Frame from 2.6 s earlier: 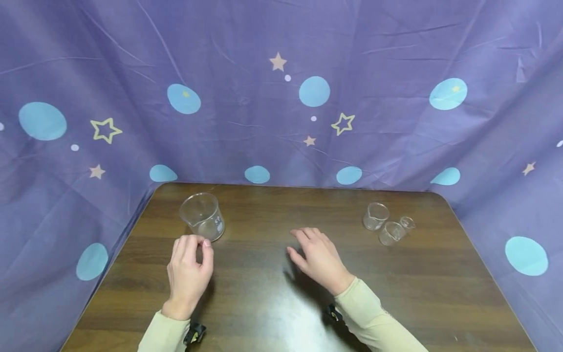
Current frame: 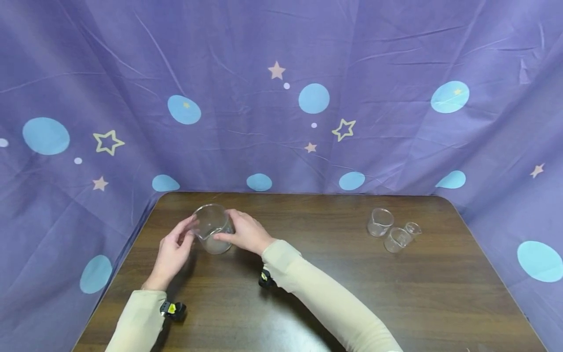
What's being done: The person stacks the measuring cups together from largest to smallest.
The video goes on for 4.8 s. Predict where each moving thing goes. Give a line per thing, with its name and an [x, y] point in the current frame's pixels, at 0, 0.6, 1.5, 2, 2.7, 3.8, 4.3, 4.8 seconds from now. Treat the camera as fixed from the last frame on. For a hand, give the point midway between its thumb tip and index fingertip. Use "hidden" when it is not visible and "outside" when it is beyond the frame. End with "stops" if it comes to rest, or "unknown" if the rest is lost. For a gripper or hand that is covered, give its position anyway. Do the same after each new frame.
large glass beaker: [213, 228] [230, 229] [259, 236] [277, 245] [298, 253] [306, 262] stops
left hand: [188, 223] [206, 225] [235, 233] [255, 240] [280, 247] [292, 255] [296, 255] [298, 258]
right hand: [213, 225] [231, 225] [261, 232] [281, 241] [303, 249] [310, 257] stops

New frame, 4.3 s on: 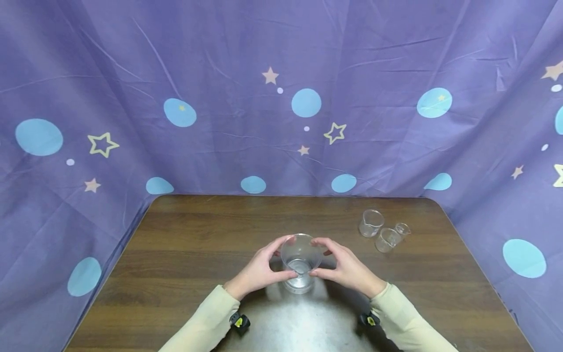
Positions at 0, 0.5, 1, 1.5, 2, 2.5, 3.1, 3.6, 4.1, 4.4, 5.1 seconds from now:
medium glass beaker: [371, 223] [371, 223] [371, 223] [371, 223] [371, 223] [371, 223] [371, 223] [369, 225] [368, 225] [365, 227] [355, 231]

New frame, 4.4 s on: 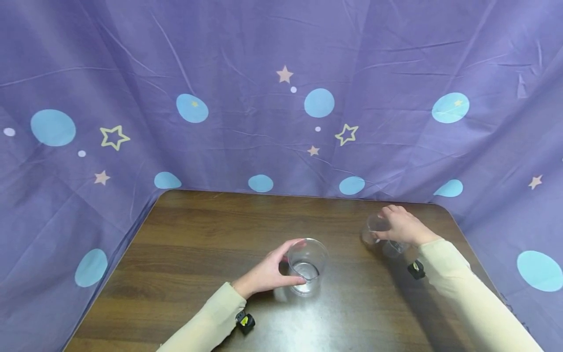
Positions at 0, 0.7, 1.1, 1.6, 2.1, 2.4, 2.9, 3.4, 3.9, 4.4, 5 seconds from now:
medium glass beaker: [374, 231] [365, 235] [360, 238] [358, 241] [352, 241] [346, 243] [334, 245] [319, 250] [313, 257] [310, 260] [307, 263]
right hand: [370, 227] [358, 233] [355, 235] [353, 237] [347, 238] [342, 240] [327, 242] [311, 248] [307, 256] [304, 258] [302, 261]

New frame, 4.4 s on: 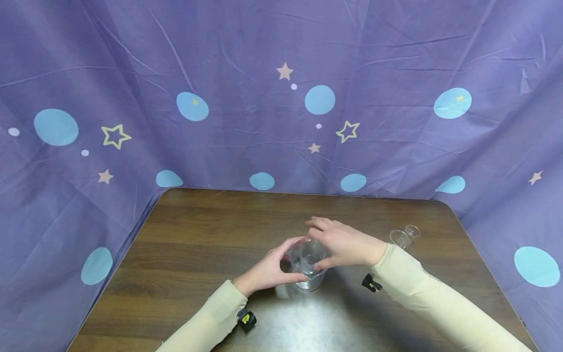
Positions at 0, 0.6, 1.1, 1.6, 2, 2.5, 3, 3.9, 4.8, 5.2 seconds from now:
right hand: [306, 255] [303, 259] [300, 261] [299, 262] [300, 262] [301, 263] [301, 262] [311, 248] [356, 235] [371, 234]

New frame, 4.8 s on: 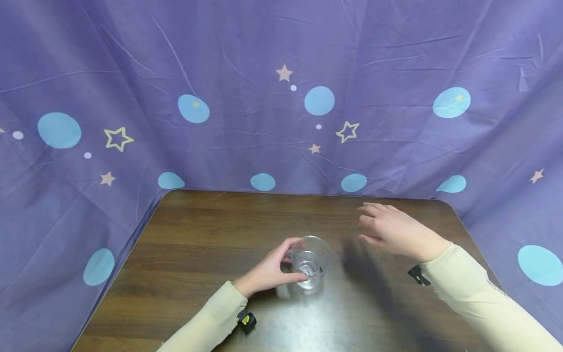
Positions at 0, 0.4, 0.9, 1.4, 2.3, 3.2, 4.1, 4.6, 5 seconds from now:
small glass beaker: [396, 241] [396, 241] [396, 241] [396, 241] [396, 241] [393, 243] [386, 245] [379, 245] [380, 247]
right hand: [356, 234] [371, 233] [388, 236] [396, 238] [396, 241] [393, 244] [383, 246] [378, 244] [377, 244]

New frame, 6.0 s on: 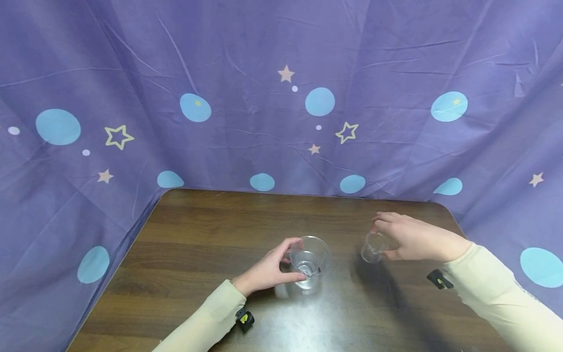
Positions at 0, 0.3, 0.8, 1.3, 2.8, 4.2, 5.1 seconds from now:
small glass beaker: [375, 247] [372, 247] [366, 241] [355, 240] [322, 245] [310, 258] [306, 262]
right hand: [371, 244] [369, 243] [363, 237] [351, 235] [317, 241] [303, 256] [302, 259]

